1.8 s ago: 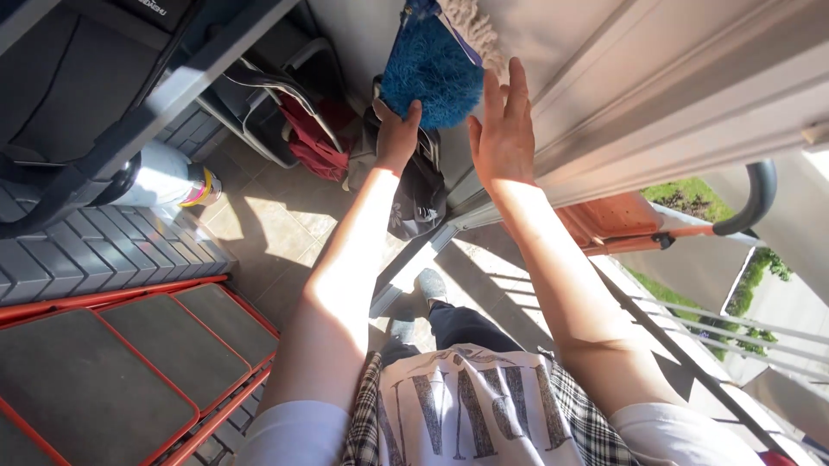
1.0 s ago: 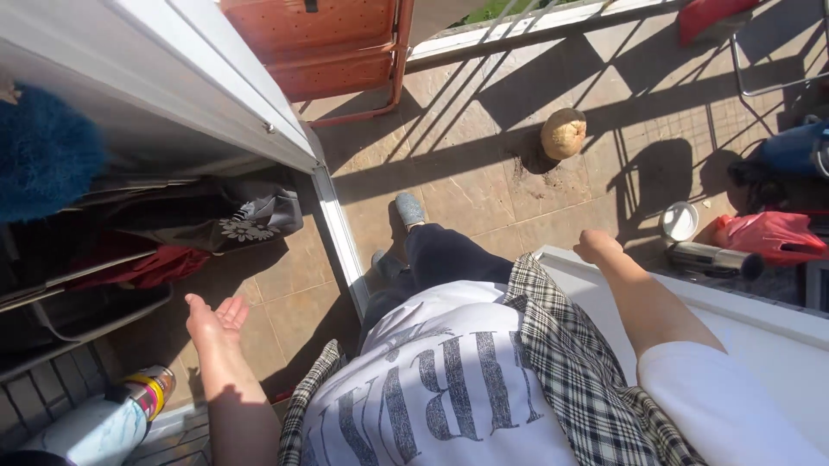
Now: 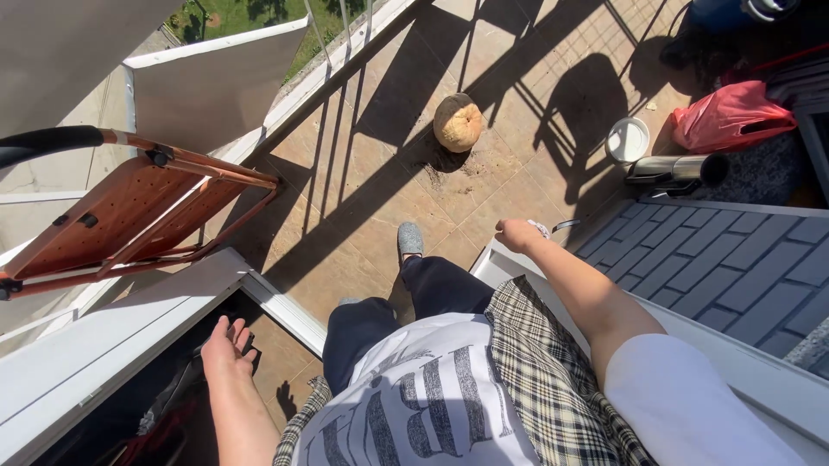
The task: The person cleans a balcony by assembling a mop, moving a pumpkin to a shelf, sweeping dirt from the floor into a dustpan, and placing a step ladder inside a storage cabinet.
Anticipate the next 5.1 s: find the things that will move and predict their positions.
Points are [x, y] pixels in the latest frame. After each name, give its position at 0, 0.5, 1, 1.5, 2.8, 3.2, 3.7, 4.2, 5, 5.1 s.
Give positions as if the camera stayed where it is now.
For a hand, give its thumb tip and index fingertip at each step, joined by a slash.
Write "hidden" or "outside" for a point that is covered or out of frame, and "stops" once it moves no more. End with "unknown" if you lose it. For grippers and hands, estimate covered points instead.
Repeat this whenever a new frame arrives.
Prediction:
pale orange pumpkin: [457, 123] [457, 123] [457, 123] [457, 123] [497, 139] [421, 135] [293, 307] outside outside outside
left hand: [223, 318]/[233, 320] [353, 134]/[353, 138] [427, 108]/[419, 115] [443, 112]/[424, 111] [479, 103]/[477, 109] [356, 92]/[391, 105] [219, 398]/[230, 339] outside outside outside
right hand: [497, 238]/[497, 230] [504, 223]/[505, 219] [502, 198]/[503, 198] [477, 150]/[478, 156] [520, 105]/[492, 110] [472, 96]/[440, 107] [342, 252]/[287, 264] outside outside outside

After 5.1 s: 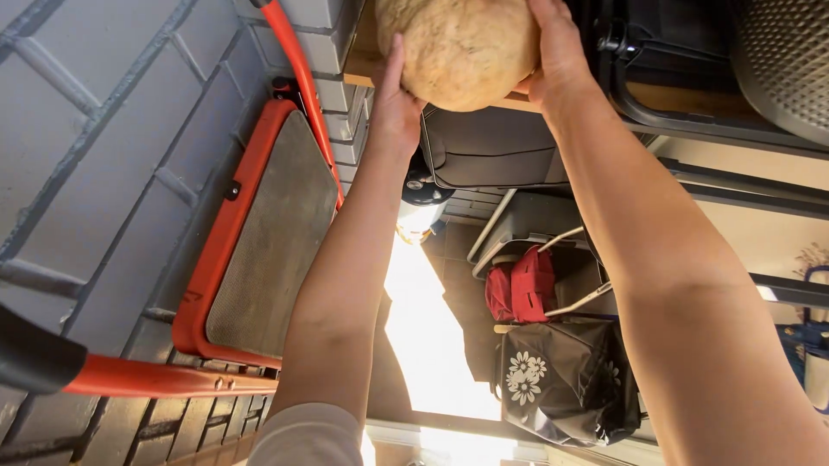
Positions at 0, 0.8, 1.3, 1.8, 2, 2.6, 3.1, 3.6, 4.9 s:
pale orange pumpkin: [460, 45] [511, 35] hidden hidden hidden hidden hidden hidden hidden
left hand: [392, 46]/[396, 42] [507, 29]/[438, 35] [479, 194]/[470, 193] outside outside outside unknown
right hand: outside [479, 214]/[507, 161] outside outside outside outside outside unknown

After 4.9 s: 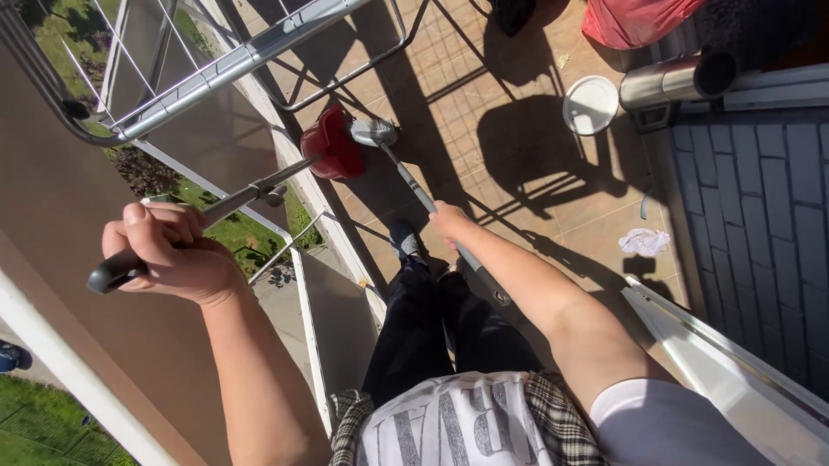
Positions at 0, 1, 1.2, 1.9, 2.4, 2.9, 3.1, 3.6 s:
red long-handled dustpan: [330, 146] [547, 161] [612, 173] [700, 202] [753, 228] outside outside outside
grey broom: [421, 194] [542, 139] [539, 229] [575, 234] [615, 228] [538, 296] [564, 266] [510, 329]
left hand: [130, 212]/[160, 240] [383, 273]/[383, 289] [472, 248]/[463, 271] [627, 231]/[596, 251] [750, 219]/[695, 233] outside outside outside
right hand: [431, 213]/[439, 197] [608, 179]/[605, 195] [619, 267]/[616, 293] [680, 289]/[663, 311] [706, 295]/[691, 294] [641, 372]/[636, 364] [656, 345]/[656, 338] [586, 419]/[580, 410]

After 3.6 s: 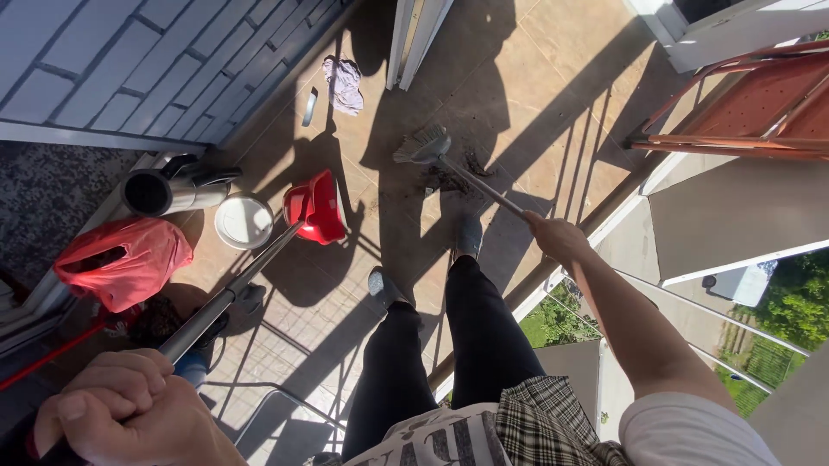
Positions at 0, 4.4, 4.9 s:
grey broom: [486, 189] [628, 202] [556, 257]
right hand: [524, 229]/[521, 219] [624, 239]/[624, 233] [547, 275]/[545, 271]

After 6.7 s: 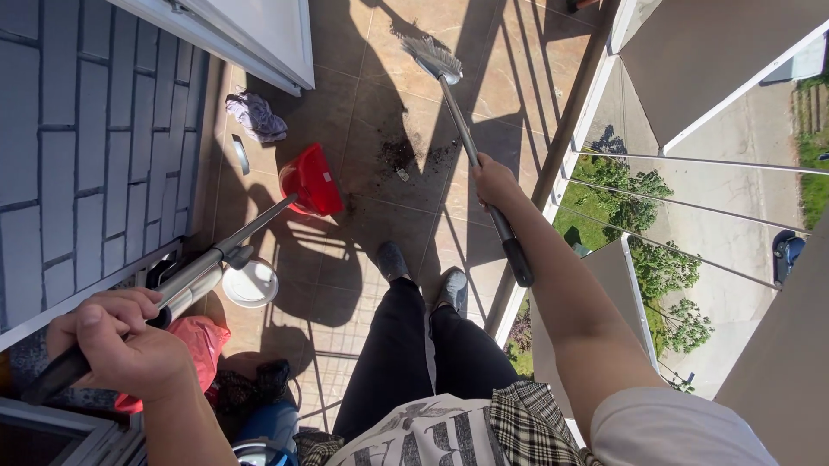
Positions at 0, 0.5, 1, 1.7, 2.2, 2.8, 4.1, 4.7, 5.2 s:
red long-handled dustpan: [308, 184] [277, 193] [216, 261] [272, 394] [298, 340] [316, 228] [312, 158] [302, 164] [282, 169]
grey broom: [464, 133] [429, 188] [402, 189] [376, 251] [463, 170] [482, 159] [425, 213] [406, 214] [388, 218]
left hand: [92, 311]/[125, 333] [92, 303]/[109, 318] outside outside outside [261, 331]/[279, 348] [320, 245]/[312, 261] [320, 250]/[316, 268] [308, 254]/[305, 273]
right hand: [476, 169]/[476, 156] [455, 226]/[450, 211] [441, 219]/[437, 203] [423, 246]/[414, 238] [528, 158]/[517, 149] [535, 171]/[532, 165] [438, 229]/[437, 236] [427, 240]/[421, 245] [416, 247]/[414, 261]

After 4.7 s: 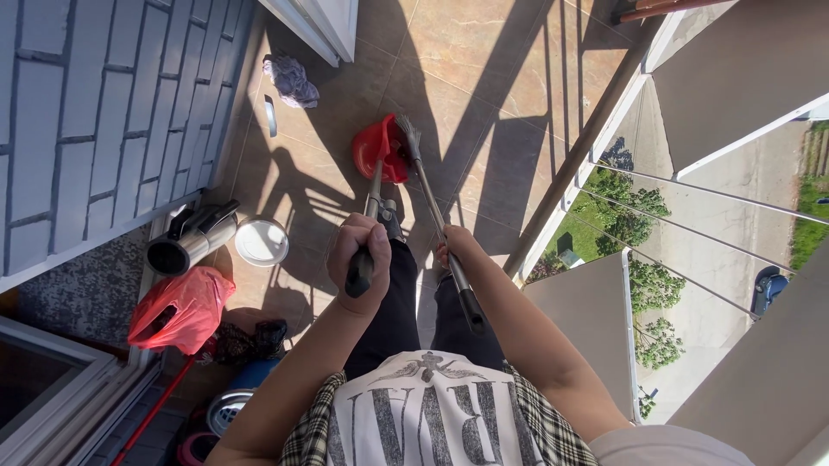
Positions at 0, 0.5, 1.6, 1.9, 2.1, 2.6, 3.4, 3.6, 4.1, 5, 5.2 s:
red long-handled dustpan: [378, 153] [363, 156] [283, 181] [262, 192] [251, 197] [240, 242] [242, 387] [256, 403] outside [319, 386] [318, 373]
grey broom: [431, 201] [417, 202] [401, 205] [355, 223] [364, 211] [348, 239] [357, 277] [366, 256] [381, 312] [395, 314] [392, 317]
left hand: [383, 228]/[376, 243] [374, 231]/[369, 246] [244, 252]/[245, 258] [215, 276]/[223, 283] [192, 293]/[202, 297] [176, 345]/[184, 350] [231, 419]/[245, 422] [253, 437]/[269, 441] outside [280, 407]/[292, 385] [353, 385]/[355, 373]
right hand: [448, 227]/[442, 231] [438, 232]/[435, 245] [419, 229]/[412, 232] [373, 243]/[370, 252] [391, 239]/[384, 239] [375, 255]/[372, 261] [391, 275]/[393, 282] [391, 256]/[390, 262] [411, 316]/[412, 317] [437, 321]/[430, 301] [434, 324]/[426, 304]

